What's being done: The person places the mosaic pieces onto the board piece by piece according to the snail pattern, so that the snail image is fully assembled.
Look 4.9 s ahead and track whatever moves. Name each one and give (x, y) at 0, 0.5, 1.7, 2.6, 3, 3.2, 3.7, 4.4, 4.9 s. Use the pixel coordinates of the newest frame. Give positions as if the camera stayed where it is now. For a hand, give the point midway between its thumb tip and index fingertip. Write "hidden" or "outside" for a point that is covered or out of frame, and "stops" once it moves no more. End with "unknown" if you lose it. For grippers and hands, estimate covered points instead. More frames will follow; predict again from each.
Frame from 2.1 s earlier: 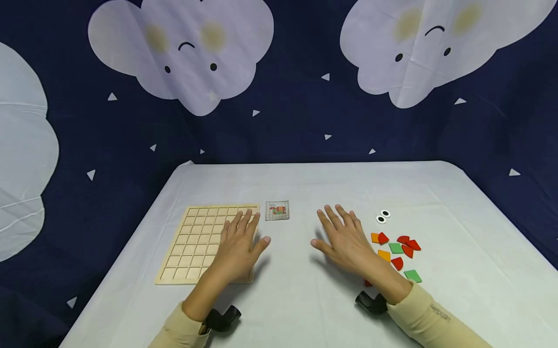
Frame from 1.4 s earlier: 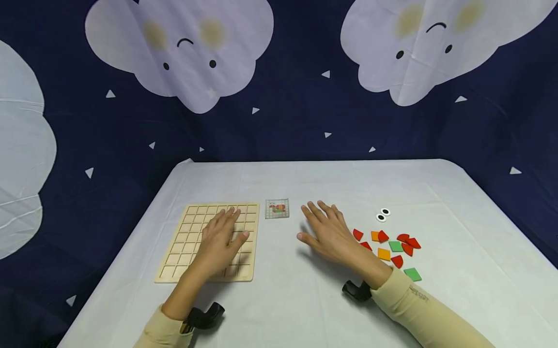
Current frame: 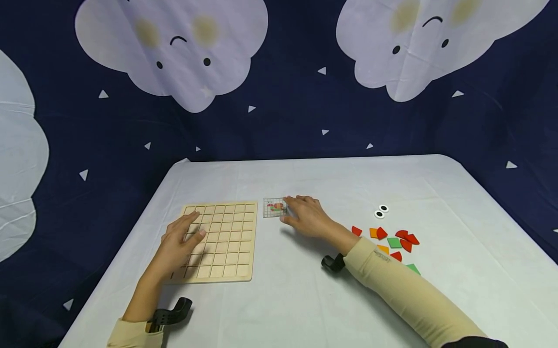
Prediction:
wooden grid board: (208, 241) (208, 241) (208, 241) (208, 241) (218, 242) (227, 243) (246, 244) (277, 244) (289, 243)
snail pattern card: (276, 207) (276, 207) (275, 208) (276, 207) (283, 209) (290, 209) (307, 208) (334, 206) (347, 206)
left hand: (202, 221) (190, 225) (175, 234) (174, 239) (183, 241) (190, 242) (208, 243) (238, 243) unknown
right hand: (283, 208) (277, 205) (279, 205) (280, 208) (288, 209) (295, 209) (313, 209) (340, 206) (353, 206)

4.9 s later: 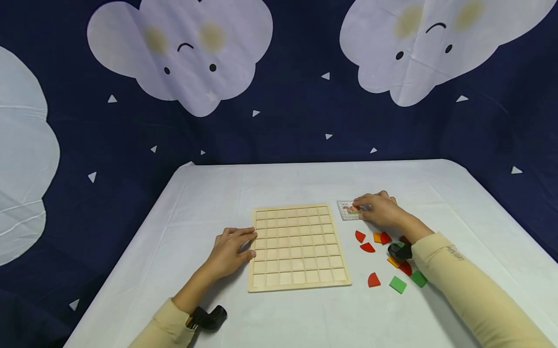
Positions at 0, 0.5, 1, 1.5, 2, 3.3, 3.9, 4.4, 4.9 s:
wooden grid board: (292, 246) (304, 245) (311, 245) (316, 245) stops
snail pattern card: (350, 210) (358, 210) (363, 210) stops
right hand: (357, 210) (366, 210) (370, 210) (371, 209) (371, 210) (395, 211) (407, 227) (404, 235) (408, 239)

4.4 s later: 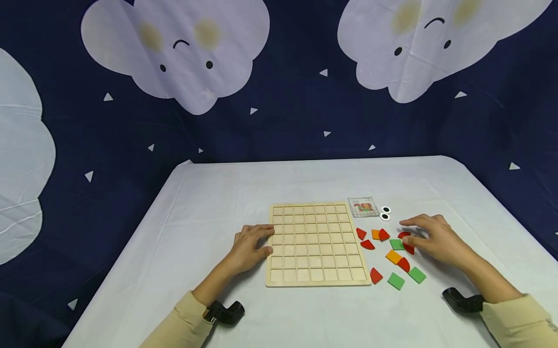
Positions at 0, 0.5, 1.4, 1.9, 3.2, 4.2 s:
red quarter-circle tile: (415, 240) (415, 240) (414, 240) (413, 241) (416, 235) (393, 228)
right hand: (402, 233) (407, 236) (416, 241) (416, 243) (420, 237) (390, 230)

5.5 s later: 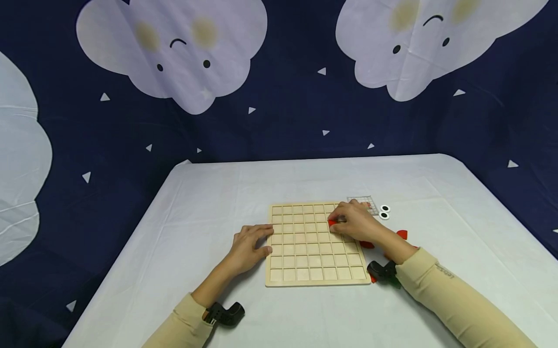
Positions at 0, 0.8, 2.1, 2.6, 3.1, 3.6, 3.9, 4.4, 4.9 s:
red quarter-circle tile: (367, 245) (367, 245) (367, 245) (366, 242) (363, 239) (342, 234) (336, 234) stops
right hand: (330, 225) (339, 222) (370, 246) (365, 244) (362, 242) (341, 235) (334, 235) (334, 236) (349, 227)

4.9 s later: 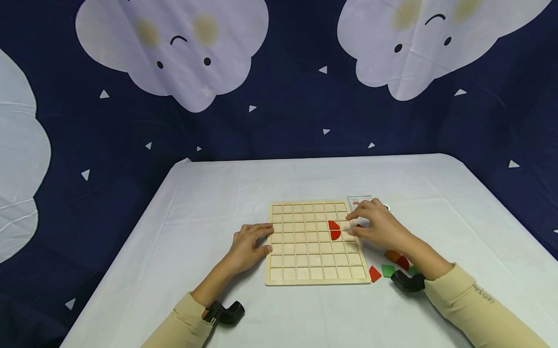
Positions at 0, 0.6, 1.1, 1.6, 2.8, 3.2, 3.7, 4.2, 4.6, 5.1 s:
orange square tile: (377, 232) (377, 232) (380, 233) (382, 231) (385, 227) (381, 230) (360, 225) (327, 221) (323, 222) (322, 225)
right hand: (349, 226) (387, 240) (382, 234) (385, 232) (388, 228) (387, 232) (366, 227) (331, 221) (326, 223) (325, 227)

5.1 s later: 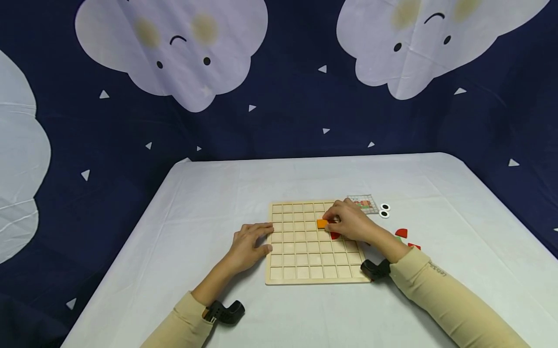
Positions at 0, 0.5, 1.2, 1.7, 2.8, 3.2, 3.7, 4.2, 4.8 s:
orange square tile: (393, 254) (393, 254) (393, 254) hidden (388, 254) (387, 253) (359, 235) (333, 231) (324, 233)
right hand: (325, 226) (324, 225) (366, 229) (386, 245) (390, 255) (386, 255) (359, 238) (332, 233) (323, 235)

